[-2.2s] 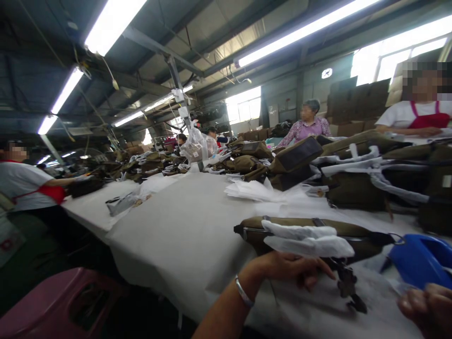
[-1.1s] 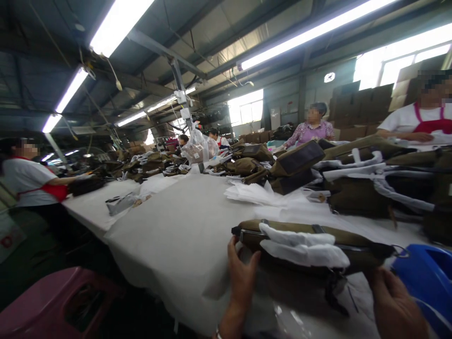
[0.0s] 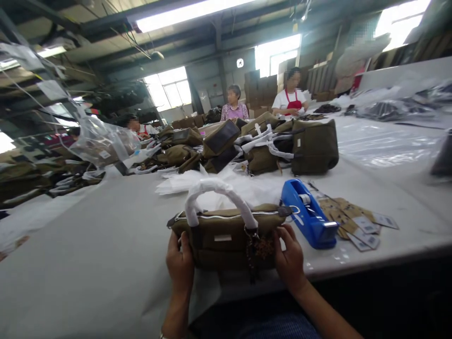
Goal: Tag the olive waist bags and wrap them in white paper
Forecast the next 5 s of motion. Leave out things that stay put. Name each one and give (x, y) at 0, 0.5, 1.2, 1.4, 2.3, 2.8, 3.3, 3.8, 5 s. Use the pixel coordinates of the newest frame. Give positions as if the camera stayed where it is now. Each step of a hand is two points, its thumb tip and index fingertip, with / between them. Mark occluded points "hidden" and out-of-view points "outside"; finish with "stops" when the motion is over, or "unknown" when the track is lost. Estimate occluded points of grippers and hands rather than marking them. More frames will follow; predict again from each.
olive bag with white-wrapped handles: (230, 240) (226, 233) (216, 229) stops
leopard-print bag charm: (261, 248) (261, 248) (239, 250) (240, 249) (239, 245) (237, 244) (235, 244) (239, 243) (235, 244)
left hand: (184, 233)/(182, 225) (185, 238)/(165, 238) (246, 246)/(235, 231) (246, 246)/(236, 231) (250, 249)/(238, 231) (244, 246)/(238, 231) stops
right hand: (274, 232)/(269, 230) (271, 230)/(265, 227) (272, 247)/(264, 239) (275, 249)/(267, 240) (272, 248)/(263, 241) (265, 240)/(258, 236) (271, 245)/(263, 238) (270, 240)/(262, 236) (256, 238)/(254, 238)

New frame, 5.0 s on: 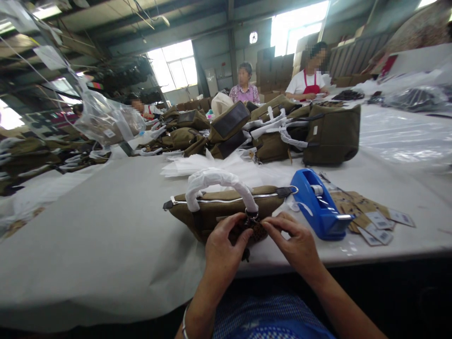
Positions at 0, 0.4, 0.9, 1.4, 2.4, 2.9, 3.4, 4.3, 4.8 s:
left hand: (248, 231)/(246, 217) (248, 230)/(245, 216) (248, 231)/(247, 217) (242, 224)/(247, 217) (249, 224)/(251, 218) (251, 224)/(250, 220) (249, 224)/(252, 221) (250, 227)/(247, 219) (251, 224)/(247, 216)
right hand: (265, 225)/(262, 225) (263, 225)/(260, 225) (260, 228)/(258, 229) (260, 225)/(259, 227) (260, 222)/(258, 221) (261, 219)/(259, 223) (259, 220)/(261, 218) (260, 221)/(259, 220) (252, 240)/(255, 220)

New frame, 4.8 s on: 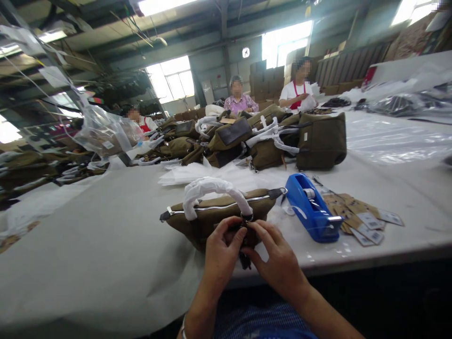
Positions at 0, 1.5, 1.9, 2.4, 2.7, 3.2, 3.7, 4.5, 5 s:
left hand: (246, 229)/(242, 222) (247, 228)/(247, 225) (252, 235)/(245, 230) (249, 240)/(247, 232) (236, 229)/(238, 223) (243, 233)/(248, 232) (245, 234)/(245, 225) (245, 231)/(244, 224) (248, 236)/(248, 228)
right hand: (248, 244)/(250, 225) (259, 231)/(255, 224) (255, 248)/(247, 228) (260, 227)/(253, 226) (254, 226)/(253, 219) (253, 233)/(248, 225) (255, 229)/(253, 226) stops

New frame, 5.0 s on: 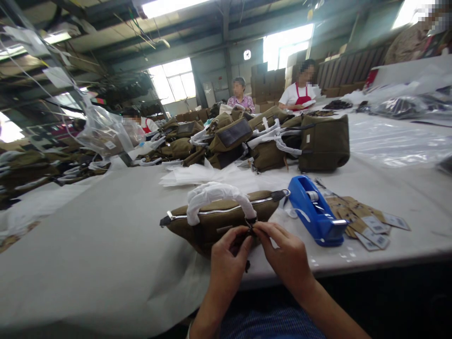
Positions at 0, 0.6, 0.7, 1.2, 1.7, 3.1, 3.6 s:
left hand: (251, 239)/(251, 231) (250, 227)/(250, 227) (252, 227)/(253, 229) (249, 228)/(250, 231) (235, 229)/(238, 230) (267, 236)/(268, 225) (265, 239)/(268, 229)
right hand: (259, 230)/(255, 228) (257, 233)/(256, 227) (257, 235)/(256, 228) (263, 237)/(257, 229) (266, 226)/(263, 218) (273, 236)/(272, 234) (271, 240)/(267, 237)

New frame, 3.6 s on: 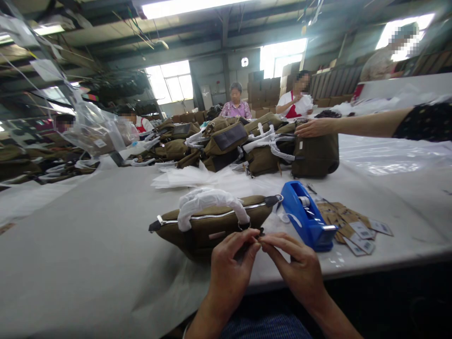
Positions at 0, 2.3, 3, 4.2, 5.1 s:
leopard-print bag charm: hidden (233, 239) (236, 242) (246, 251) (247, 250)
white wrapping paper sheet: hidden hidden (276, 287) (256, 267) (254, 275)
left hand: (258, 245)/(261, 235) (241, 233)/(239, 232) (244, 237)/(242, 238) (249, 246)/(254, 260) (243, 253)/(244, 241)

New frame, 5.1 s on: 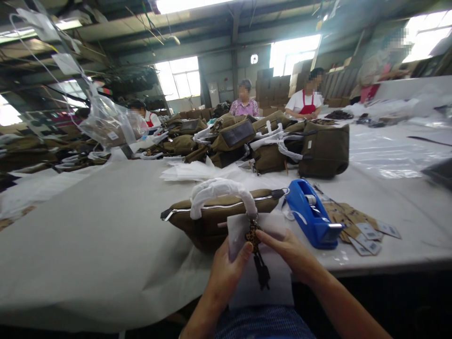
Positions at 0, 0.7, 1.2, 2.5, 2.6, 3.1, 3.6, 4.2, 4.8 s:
white wrapping paper sheet: (260, 262) (261, 265) (252, 251) (247, 234) (248, 238) (246, 254) (249, 251) (247, 250) (246, 247)
left hand: (250, 241)/(251, 231) (250, 237)/(252, 236) (251, 243)/(251, 236) (243, 251)/(247, 234) (242, 248)/(247, 237) (250, 239)/(251, 237) (251, 235)/(248, 234) stops
right hand: (256, 231)/(248, 226) (278, 233)/(264, 234) (258, 235)/(257, 232) (247, 233)/(254, 244) (250, 232)/(255, 244) (252, 233)/(251, 241) (320, 212)/(318, 208) (339, 214)/(334, 214) (342, 249)/(339, 246)

